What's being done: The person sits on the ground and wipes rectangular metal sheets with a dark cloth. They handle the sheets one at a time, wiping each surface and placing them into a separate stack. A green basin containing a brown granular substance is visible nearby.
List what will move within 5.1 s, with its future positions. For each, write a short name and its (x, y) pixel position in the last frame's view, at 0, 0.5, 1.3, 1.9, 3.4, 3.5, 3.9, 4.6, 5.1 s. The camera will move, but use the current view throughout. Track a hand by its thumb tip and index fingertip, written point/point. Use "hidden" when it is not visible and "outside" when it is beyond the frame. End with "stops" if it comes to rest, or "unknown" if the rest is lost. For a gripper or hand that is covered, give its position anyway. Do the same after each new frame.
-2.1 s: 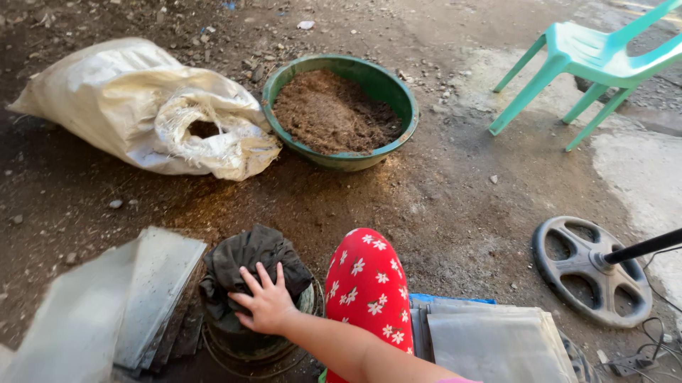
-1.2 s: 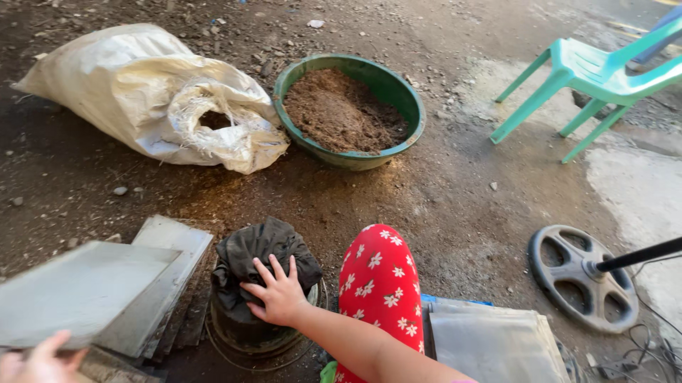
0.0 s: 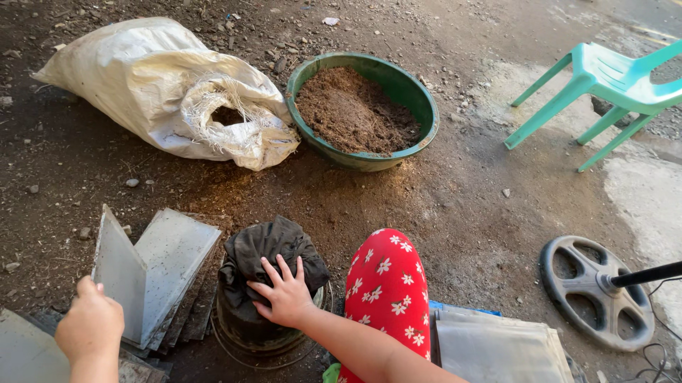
left hand: (99, 290)/(91, 289) (97, 291)/(92, 291) (99, 287)/(91, 284) (102, 285)/(91, 278) stops

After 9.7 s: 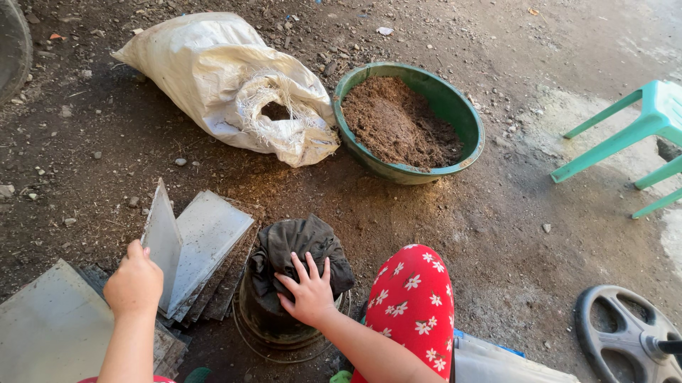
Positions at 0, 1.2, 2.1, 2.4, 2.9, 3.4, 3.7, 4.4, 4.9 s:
dark cloth: (299, 254) (299, 254) (299, 254) (300, 253) (337, 203) (248, 273) (332, 208) (284, 234) (369, 197)
rectangular gray metal sheet: (162, 242) (162, 243) (157, 240) (125, 257) (248, 267) (277, 272) (271, 277) (269, 283) (263, 276)
left hand: (145, 253)/(138, 247) (146, 253)/(138, 247) (138, 232)/(128, 233) (54, 263)/(61, 266) (201, 332)/(198, 324) (223, 333)/(225, 323) (227, 331)/(230, 324) (199, 331)/(204, 327) (242, 340)/(242, 336)
right hand: (281, 298)/(277, 275) (281, 298)/(277, 275) (273, 297)/(270, 264) (285, 291)/(278, 263) (334, 209)/(333, 186) (245, 333)/(233, 317) (335, 226)/(328, 215) (294, 272)/(274, 257) (374, 188)/(370, 163)

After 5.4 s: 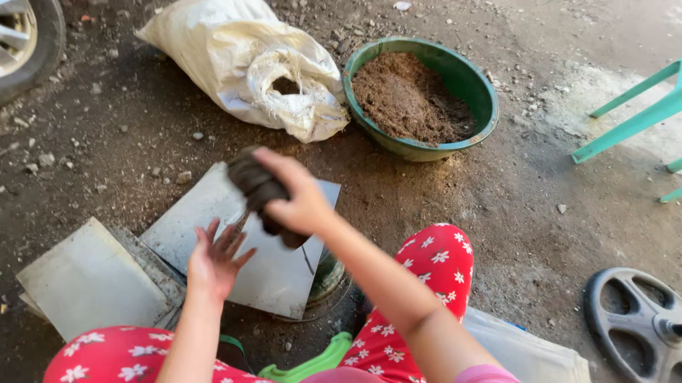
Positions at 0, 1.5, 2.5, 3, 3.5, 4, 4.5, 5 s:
dark cloth: (262, 194) (290, 166) (316, 216) (311, 226) (302, 181) (353, 215) (268, 216) (354, 178)
left hand: (199, 238)/(218, 228) (229, 236)/(217, 233) (217, 234)/(208, 230) (227, 257)/(213, 253) (216, 272)/(226, 275) (216, 269)/(226, 268) (218, 273)/(228, 276) (218, 271)/(211, 276)
right hand: (268, 203)/(261, 155) (291, 184)/(276, 158) (313, 240)/(294, 216) (305, 253)/(294, 229) (301, 206)/(288, 185) (351, 235)/(341, 216) (271, 238)/(250, 229) (337, 188)/(335, 173)

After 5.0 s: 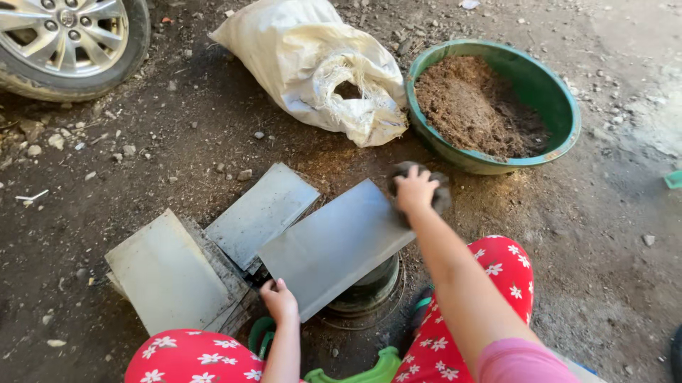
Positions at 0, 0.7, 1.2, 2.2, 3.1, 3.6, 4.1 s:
dark cloth: (418, 189) (311, 182) (415, 194) (451, 211) (318, 257) (431, 181) (323, 229)
rectangular gray metal sheet: (336, 248) (330, 225) (309, 233) (358, 255) (347, 243) (343, 250) (342, 248)
left hand: (277, 271)/(270, 274) (263, 240)/(264, 242) (244, 251)/(246, 248) (345, 306)/(356, 299) (294, 279)/(301, 278) (299, 289)/(298, 290) (287, 278)/(288, 273)
right hand: (399, 198)/(397, 182) (322, 224)/(301, 203) (425, 173)/(424, 156) (467, 189)/(471, 173) (318, 283)/(301, 270) (421, 182)/(411, 161) (306, 245)/(290, 237)

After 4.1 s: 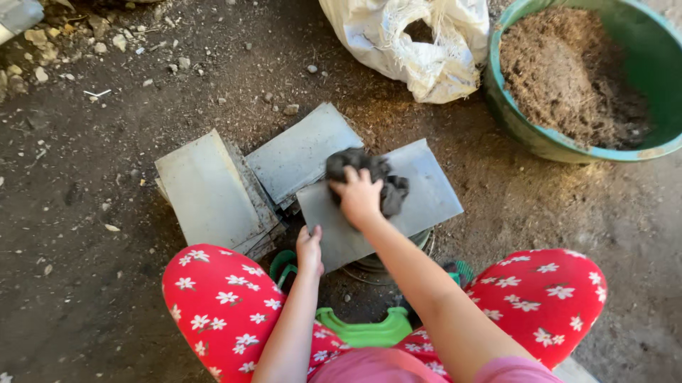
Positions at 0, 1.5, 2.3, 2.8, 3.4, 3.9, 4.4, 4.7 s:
dark cloth: (363, 181) (515, 176) (511, 168) (471, 158) (390, 188) (451, 148) (449, 198) (508, 182)
rectangular gray metal sheet: (379, 204) (387, 197) (379, 207) (373, 218) (375, 221) (372, 213) (366, 209) (358, 192)
left hand: (318, 220)/(320, 216) (388, 227)/(378, 234) (366, 164)/(335, 139) (314, 216)/(307, 225) (305, 226)/(306, 227) (302, 221)/(305, 224) (301, 222)/(304, 222) (286, 214)/(289, 214)
right hand: (343, 193)/(329, 182) (524, 162)/(529, 131) (513, 177)/(509, 143) (472, 170)/(467, 139) (370, 203)/(358, 186) (429, 167)/(420, 145) (432, 219)/(426, 196) (512, 177)/(508, 149)

